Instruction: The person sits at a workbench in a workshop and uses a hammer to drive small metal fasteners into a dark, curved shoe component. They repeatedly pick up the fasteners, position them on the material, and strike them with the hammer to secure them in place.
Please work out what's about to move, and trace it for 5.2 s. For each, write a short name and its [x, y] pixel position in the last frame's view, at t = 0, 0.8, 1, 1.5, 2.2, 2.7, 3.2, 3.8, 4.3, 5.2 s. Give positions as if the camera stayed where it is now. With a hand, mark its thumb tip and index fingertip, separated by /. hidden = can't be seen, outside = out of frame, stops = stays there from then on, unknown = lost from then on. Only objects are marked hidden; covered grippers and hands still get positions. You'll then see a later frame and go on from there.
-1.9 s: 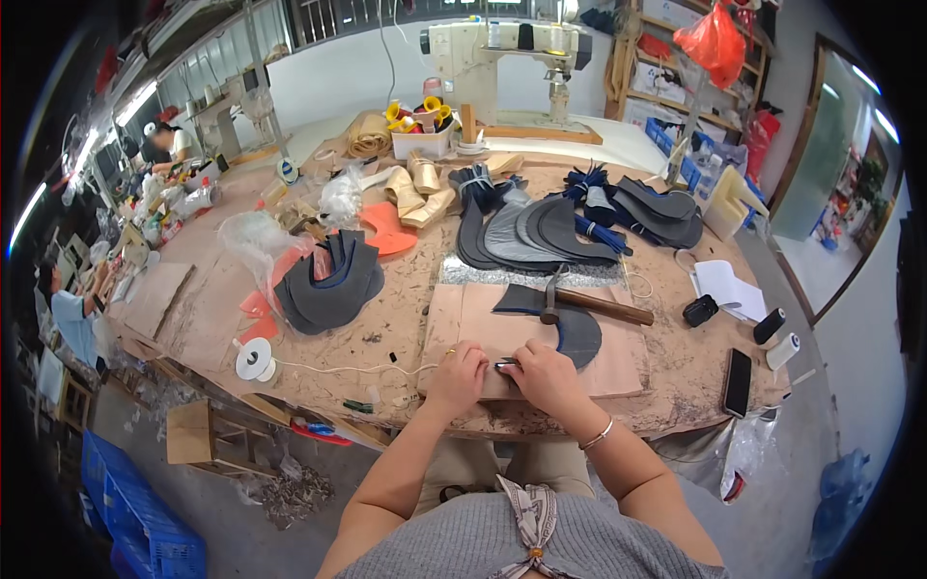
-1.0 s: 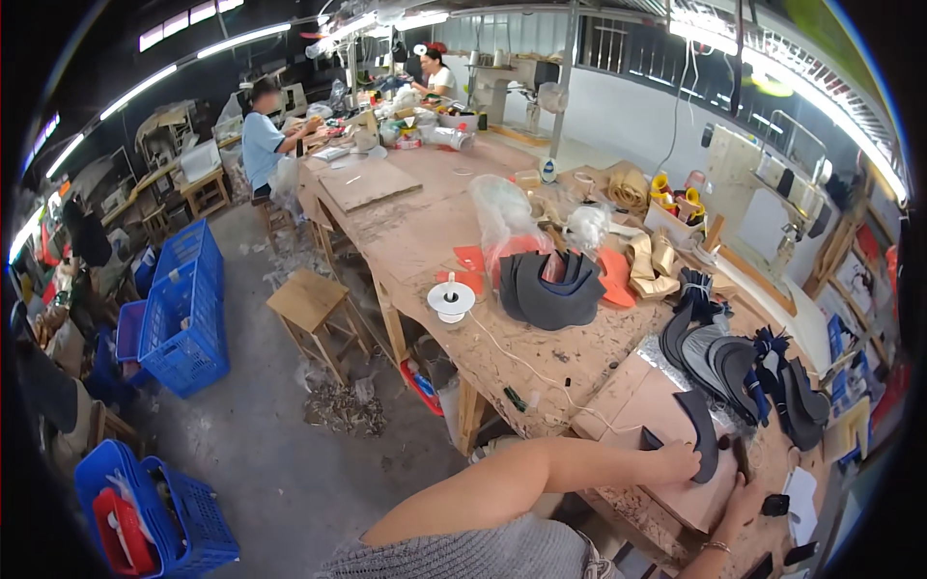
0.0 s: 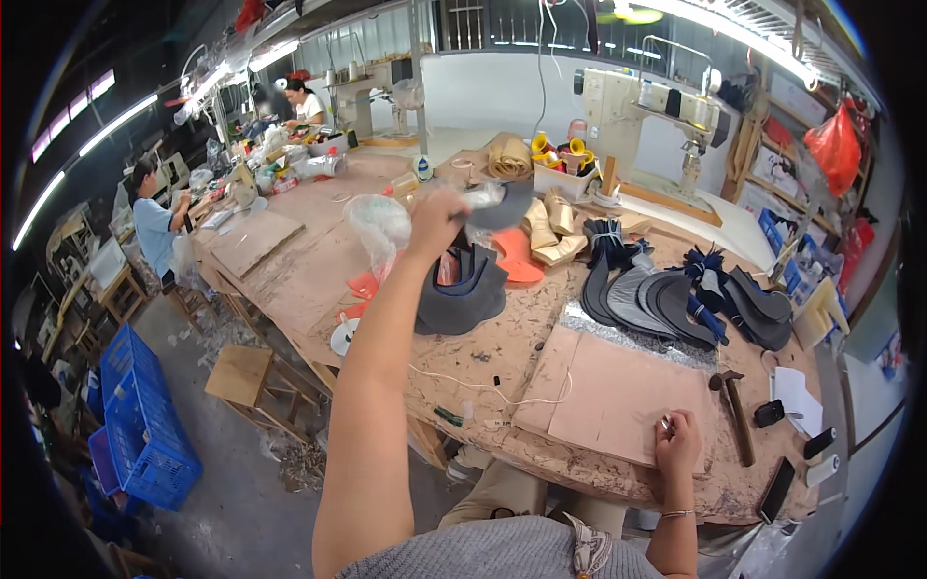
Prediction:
dark curved shoe piece: [507, 207] [477, 311] [483, 306] [493, 300] [484, 317] stops
dark curved shoe piece: [676, 301] [676, 301] [676, 301] [676, 301] [667, 298] [679, 308] [591, 407] [575, 385] [576, 388] [602, 398]
blue and yellow utility knife: [666, 424] [665, 428] [664, 427] [671, 421] [678, 419] [708, 422] [715, 426] [725, 432] stops
thin white cord: [490, 388] [490, 388] [490, 388] [490, 388] [490, 388] [490, 388] [448, 378] [427, 370] [428, 372] [472, 368]
left hand: [457, 223]/[466, 217] [454, 296]/[445, 277] [467, 300]/[449, 276] [490, 260]/[477, 255] [673, 329]/[670, 326] [635, 341]/[644, 338] [550, 409]/[557, 400] [531, 386]/[527, 379] [538, 386]/[536, 377] [599, 379]/[606, 372]
right hand: [660, 425]/[669, 418] [663, 424]/[671, 418] [664, 424]/[672, 417] [653, 429]/[661, 419] [654, 434]/[660, 423] [678, 425]/[689, 415] [655, 434]/[679, 410] [584, 368]/[598, 324] [589, 360]/[582, 354] [608, 421]/[614, 411]

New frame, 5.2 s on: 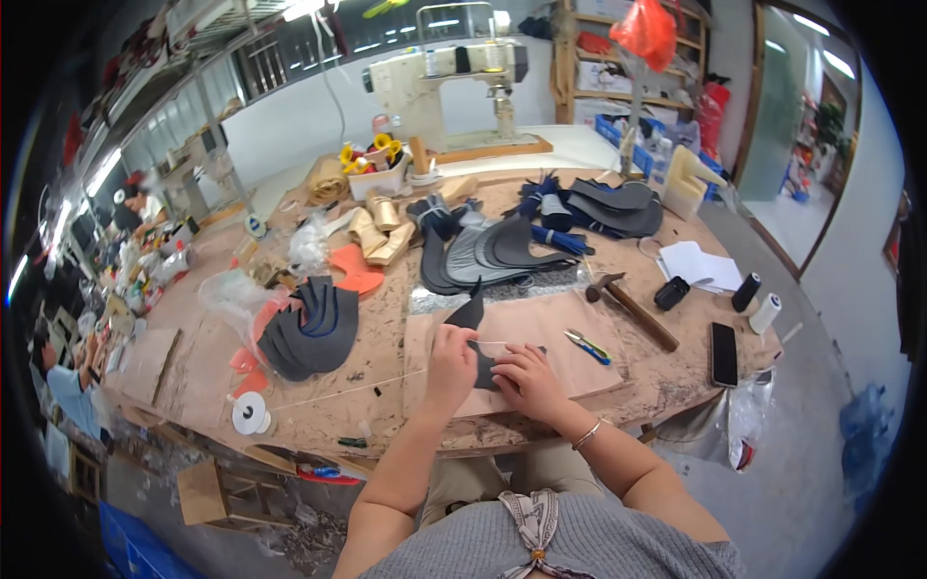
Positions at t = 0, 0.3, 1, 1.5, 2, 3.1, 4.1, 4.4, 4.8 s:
wooden-handled hammer: [634, 310] [634, 310] [627, 339] [625, 365] [609, 354] [604, 347] [618, 340] [622, 333] [625, 324]
dark curved shoe piece: [479, 362] [460, 348] [449, 366] [447, 367] [449, 368] [449, 368] [460, 366] stops
thin white cord: [362, 388] [391, 390] [419, 392] [412, 389] [404, 387] [397, 381] [402, 384] [398, 386] [393, 388]
left hand: [470, 346]/[473, 337] [515, 364]/[512, 364] [521, 383]/[519, 380] [522, 389]/[521, 386] [523, 390]/[522, 387] [525, 389]/[524, 381] [533, 384]/[541, 379] stops
right hand: [502, 379]/[502, 367] [607, 310]/[613, 301] [586, 335]/[594, 322] [564, 335]/[576, 327] [542, 346]/[552, 349] [538, 365]/[552, 356] [561, 346]/[571, 342] stops

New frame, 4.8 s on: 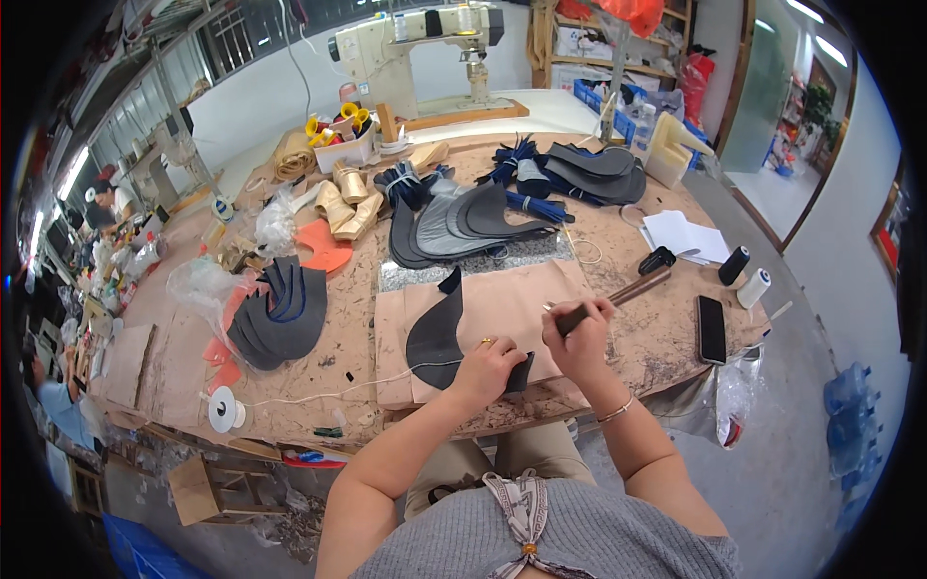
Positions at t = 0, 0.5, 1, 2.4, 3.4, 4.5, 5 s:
wooden-handled hammer: [610, 301] [592, 299] [586, 285] [559, 289] [557, 286] [561, 296] [559, 295]
dark curved shoe piece: [433, 346] [432, 345] [435, 340] [451, 330] [456, 330] [482, 370] [479, 367]
thin white cord: [353, 388] [347, 388] [341, 388] [343, 400] [350, 410] [337, 389] [316, 374]
left hand: [512, 363]/[520, 358] [503, 365]/[509, 363] [503, 362]/[504, 361] [495, 351]/[497, 350] [500, 350]/[499, 343] [423, 339]/[434, 331] [405, 315]/[410, 309]
right hand: [541, 320]/[550, 319] [530, 327]/[540, 322] [531, 315]/[539, 317] [503, 311]/[515, 312] [499, 307]/[510, 305] [505, 313]/[516, 307] [502, 313]/[514, 311]

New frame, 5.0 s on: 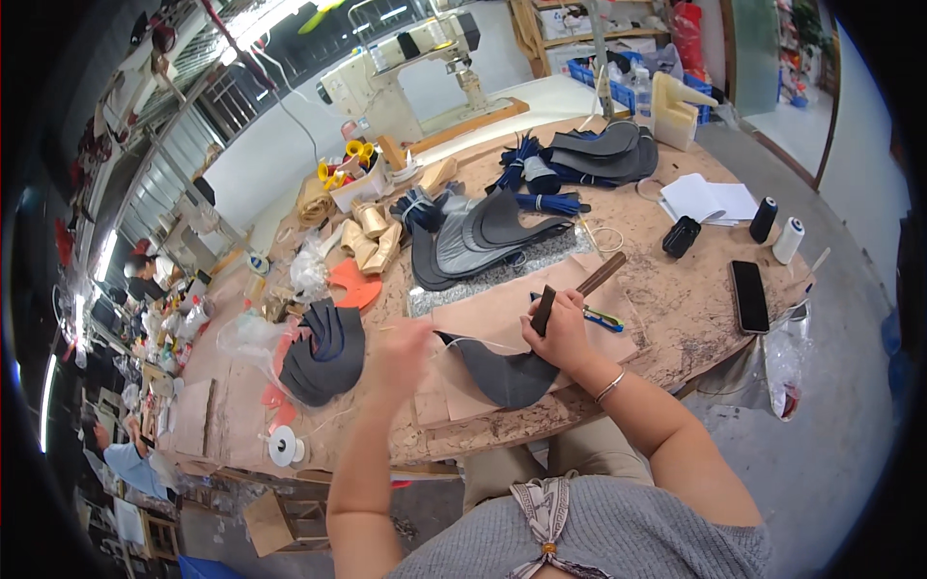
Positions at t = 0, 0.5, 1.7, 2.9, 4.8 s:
wooden-handled hammer: [578, 292] [580, 292] [580, 293] [582, 291] [596, 273]
dark curved shoe piece: [510, 378] [519, 383] [515, 382] [515, 382] [547, 368]
thin white cord: [355, 407] [380, 410] [378, 406] [380, 402] [388, 400]
left hand: [430, 340]/[434, 333] [510, 362]/[507, 357] [511, 352]/[503, 346] [512, 357]/[511, 351] [526, 357]/[528, 356]

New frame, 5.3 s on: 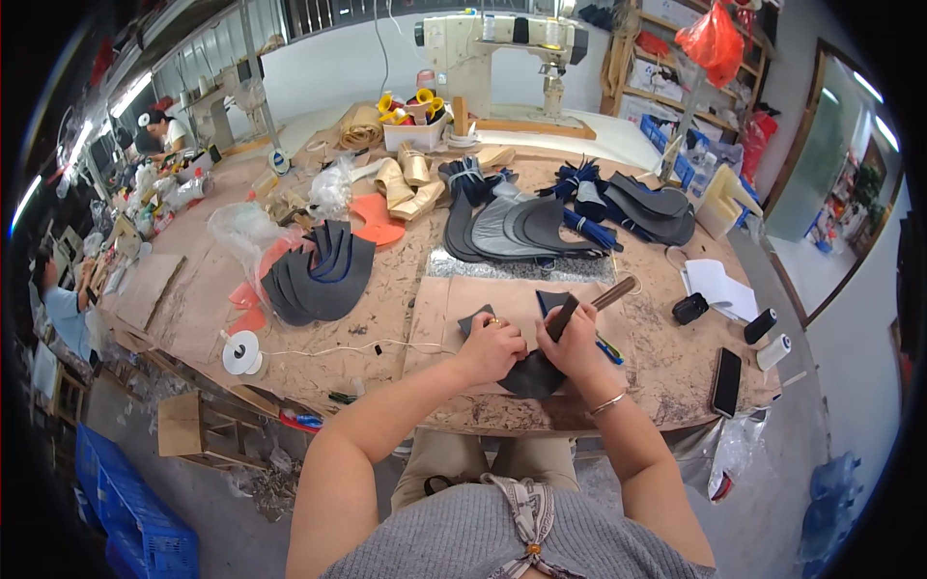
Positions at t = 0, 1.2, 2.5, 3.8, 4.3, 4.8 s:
wooden-handled hammer: [592, 307] [609, 307] [602, 316] [600, 305] [616, 303] [594, 303]
dark curved shoe piece: [535, 375] [546, 367] [527, 366] [541, 358] [547, 335] [539, 351]
thin white cord: [365, 347] [368, 369] [366, 341] [371, 350] [372, 352] [362, 354]
left hand: [517, 353]/[519, 352] [530, 356]/[530, 351] [510, 337]/[511, 329] [524, 355]/[525, 353] stops

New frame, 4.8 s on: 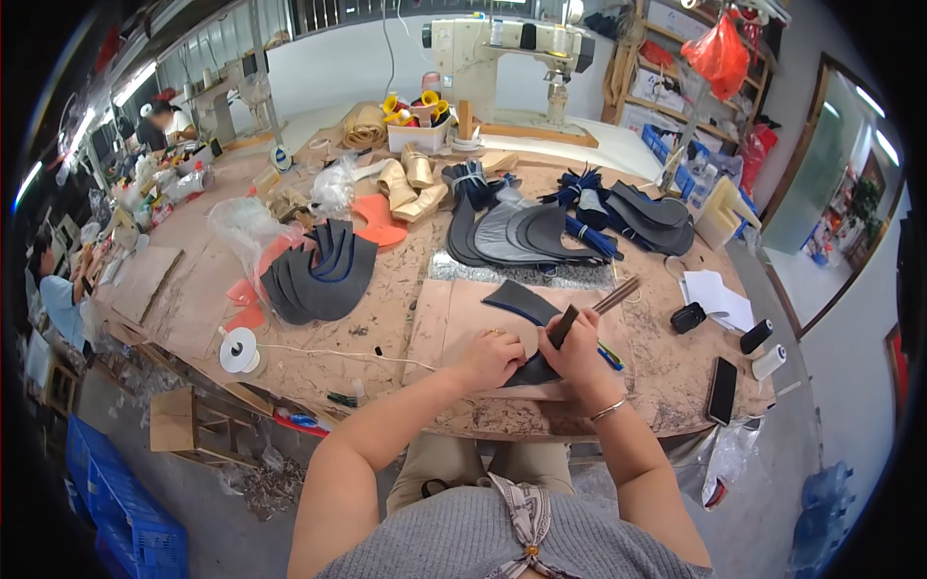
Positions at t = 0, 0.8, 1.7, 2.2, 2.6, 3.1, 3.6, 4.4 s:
wooden-handled hammer: [595, 310] [617, 306] [594, 321] [597, 322] [599, 317] [602, 315] [608, 301] [577, 301]
dark curved shoe piece: [539, 356] [553, 338] [540, 343] [548, 321] [544, 317] [553, 309] [546, 306] [540, 301]
left hand: [518, 363]/[519, 361] [528, 361]/[527, 359] [448, 346]/[444, 343] [514, 356]/[521, 352] [511, 364]/[512, 362] [525, 358]/[526, 355] [513, 361]/[514, 358] [508, 358]/[508, 355]

